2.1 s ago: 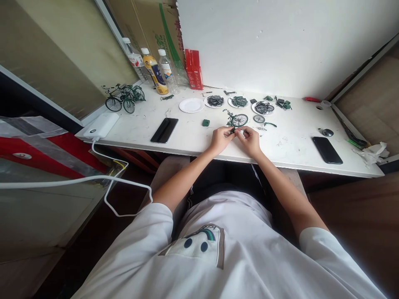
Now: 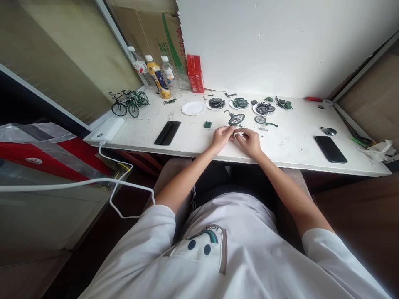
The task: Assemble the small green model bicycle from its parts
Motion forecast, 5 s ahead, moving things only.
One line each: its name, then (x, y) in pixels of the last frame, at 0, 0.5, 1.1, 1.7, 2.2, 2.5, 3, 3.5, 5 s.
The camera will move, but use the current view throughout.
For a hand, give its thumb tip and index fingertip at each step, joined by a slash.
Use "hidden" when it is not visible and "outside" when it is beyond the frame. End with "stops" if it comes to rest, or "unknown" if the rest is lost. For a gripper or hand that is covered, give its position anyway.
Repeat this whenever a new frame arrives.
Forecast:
small screwdriver: (242, 135) (242, 135) (240, 137) (238, 137) (240, 137) (240, 136) (240, 137) (240, 137) (248, 122)
right hand: (236, 134)/(234, 132) (238, 135)/(234, 132) (237, 137)/(233, 132) (236, 138)/(233, 135) (237, 138)/(234, 135) (237, 137)/(234, 135) (236, 136)/(233, 133) (236, 138)/(232, 132) (242, 123)/(243, 123)

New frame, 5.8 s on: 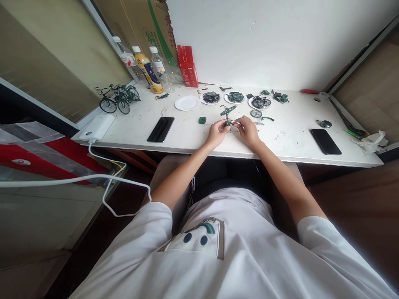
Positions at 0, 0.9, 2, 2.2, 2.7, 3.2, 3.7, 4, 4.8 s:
partly assembled green model bicycle: (228, 117) (230, 119) (228, 116) (227, 112) (219, 89) (224, 84) (217, 85) (218, 87) (222, 89)
small screwdriver: (238, 124) (239, 123) (251, 116) (253, 116) (254, 106) (251, 95) (253, 101) (249, 106) (249, 110)
left hand: (231, 127)/(230, 120) (233, 128)/(232, 121) (231, 125)/(231, 121) (229, 120)/(228, 118) (224, 96)/(224, 97) (227, 91)/(227, 90) (221, 91)/(220, 92) (221, 92)/(220, 93) (225, 95)/(225, 95)
right hand: (234, 123)/(233, 124) (234, 120)/(235, 127) (248, 110)/(245, 117) (246, 115)/(247, 120) (248, 106)/(252, 113) (245, 92)/(248, 101) (248, 99)/(250, 106) (244, 105)/(246, 108) (241, 111)/(245, 116)

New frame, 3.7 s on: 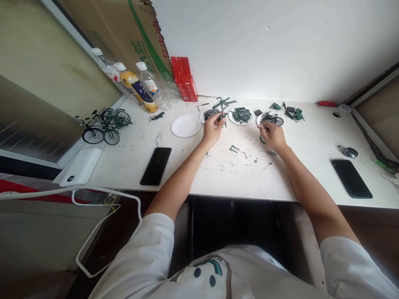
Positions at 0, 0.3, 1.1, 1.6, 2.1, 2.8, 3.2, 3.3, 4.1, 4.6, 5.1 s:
partly assembled green model bicycle: (221, 109) (222, 111) (227, 113) (231, 119) (234, 121) stops
small screwdriver: (264, 127) (259, 132) (260, 140) (264, 130) (269, 133) (282, 129) (277, 133) (277, 134) (265, 135) (257, 143) (258, 141)
left hand: (226, 118)/(225, 114) (227, 119)/(225, 115) (231, 124)/(230, 119) (235, 126)/(234, 124) (238, 130)/(237, 125) (239, 131)/(238, 126) (238, 131)/(237, 126) (238, 131)/(237, 126) (235, 128)/(235, 123) (238, 129)/(236, 124) (238, 130)/(237, 126)
right hand: (259, 126)/(260, 130) (254, 132)/(255, 132) (251, 143)/(255, 143) (254, 136)/(259, 132) (256, 140)/(265, 138) (270, 133)/(278, 135) (266, 140)/(272, 138) (265, 139)/(271, 137) (257, 138)/(258, 138) (246, 151)/(249, 148) (248, 142)/(252, 145)

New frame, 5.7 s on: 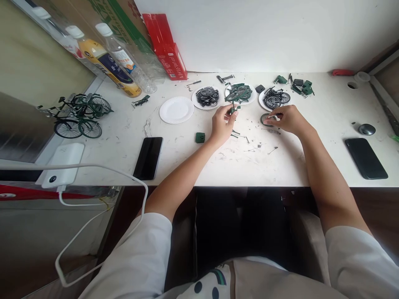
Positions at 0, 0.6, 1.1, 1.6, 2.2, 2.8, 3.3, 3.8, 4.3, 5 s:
partly assembled green model bicycle: (234, 101) (237, 103) (236, 102) (237, 102) (236, 103) (236, 103) (236, 103) (236, 103) (233, 100) (227, 96)
small screwdriver: (274, 116) (273, 114) (265, 116) (262, 123) (266, 119) (269, 115) (279, 110) (274, 115) (267, 86) (245, 73)
left hand: (239, 111)/(237, 106) (241, 113)/(240, 107) (240, 112)/(239, 107) (240, 113)/(239, 108) (240, 114)/(239, 108) (240, 113)/(239, 109) (241, 113)/(239, 109) (240, 113)/(238, 108) (237, 110)/(236, 106) (232, 106)/(233, 101)
right hand: (264, 123)/(268, 120) (264, 117)/(264, 116) (256, 123)/(255, 117) (252, 130)/(254, 125) (263, 124)/(267, 115) (263, 118)/(265, 118) (268, 106)/(273, 115) (263, 114)/(271, 119) (256, 84)/(261, 85) (243, 77)/(250, 78)

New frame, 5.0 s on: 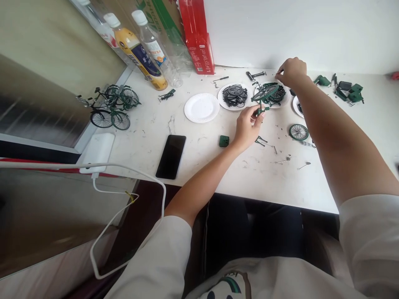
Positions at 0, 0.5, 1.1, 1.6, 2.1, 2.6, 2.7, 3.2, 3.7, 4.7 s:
partly assembled green model bicycle: (261, 100) (252, 96) (257, 100) (261, 103) (263, 108) (274, 113) (276, 114) (280, 119) stops
small screwdriver: (280, 72) (299, 77) (335, 87) (304, 122) (280, 137) (296, 130) (296, 131) (293, 131) stops
left hand: (265, 112)/(266, 106) (260, 107)/(259, 102) (264, 111)/(260, 105) (269, 115)/(263, 109) (271, 116)/(267, 113) (278, 123)/(275, 117) (280, 126)/(277, 119) (286, 131)/(283, 126) (286, 131)/(282, 127) (284, 130)/(280, 123)

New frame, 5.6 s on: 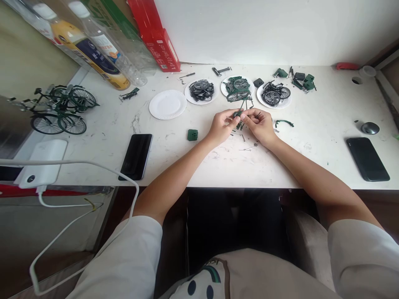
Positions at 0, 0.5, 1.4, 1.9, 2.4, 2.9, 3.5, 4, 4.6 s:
small screwdriver: (251, 116) (250, 116) (253, 117) (254, 106) (253, 112) (254, 113) (253, 113) (253, 116) (250, 116)
left hand: (244, 116)/(245, 111) (244, 115)/(243, 110) (243, 114)/(244, 109) (237, 108)/(238, 107) stops
right hand: (240, 117)/(242, 118) (240, 115)/(241, 117) (240, 116)/(244, 117) (259, 106)/(249, 97) (245, 113)/(246, 112) (247, 112)/(247, 111) (246, 112)/(246, 111) (244, 111)/(249, 118) (240, 118)/(242, 112)

